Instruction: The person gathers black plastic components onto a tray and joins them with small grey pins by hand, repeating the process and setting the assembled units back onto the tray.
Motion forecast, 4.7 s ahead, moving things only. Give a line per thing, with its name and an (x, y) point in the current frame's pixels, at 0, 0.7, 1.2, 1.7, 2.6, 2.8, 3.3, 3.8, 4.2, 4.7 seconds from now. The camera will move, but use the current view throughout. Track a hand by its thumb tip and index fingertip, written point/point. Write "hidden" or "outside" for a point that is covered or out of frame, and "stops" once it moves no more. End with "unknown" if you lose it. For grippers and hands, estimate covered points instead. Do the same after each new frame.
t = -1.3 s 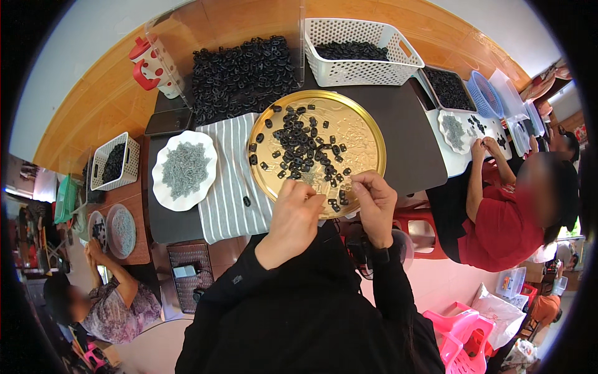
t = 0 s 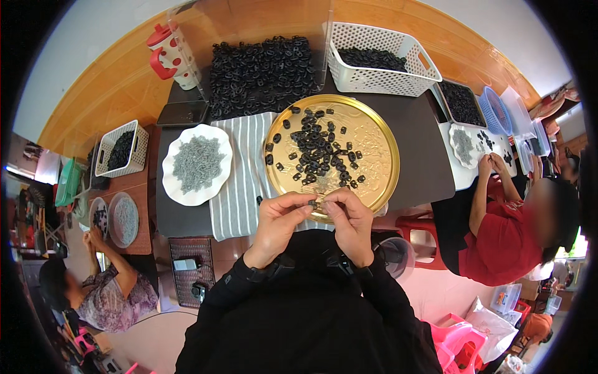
small black plastic buckle piece: (313, 203) (304, 210) (303, 215) (264, 208) (252, 213) (246, 212) (239, 215) (257, 221) (266, 222) (269, 223)
black oval plastic shell: (260, 199) (260, 199) (260, 199) (260, 199) (260, 199) (260, 199) (266, 203) (273, 207) (275, 213) (273, 217)
left hand: (309, 209)/(315, 196) (302, 215)/(305, 204) (302, 222)/(306, 211) (265, 216)/(265, 201) (253, 219)/(249, 205) (248, 219)/(244, 205) (242, 223)/(238, 209) (258, 227)/(255, 211) (268, 230)/(267, 212) (270, 231)/(268, 214)
right hand: (328, 205)/(326, 203) (313, 209)/(311, 208) (307, 217)/(309, 216) (342, 203)/(341, 201) (326, 186)/(315, 172) (306, 200)/(296, 188) (274, 212)/(273, 205) (280, 206)/(275, 200) (283, 212)/(275, 206) (281, 216)/(274, 210)

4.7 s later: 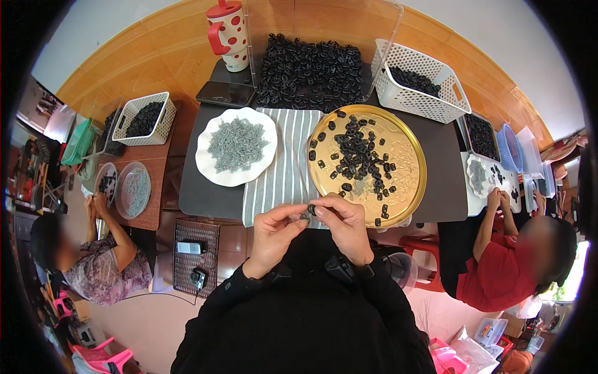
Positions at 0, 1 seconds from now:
right hand: (318, 210)/(313, 203) (317, 221)/(313, 216)

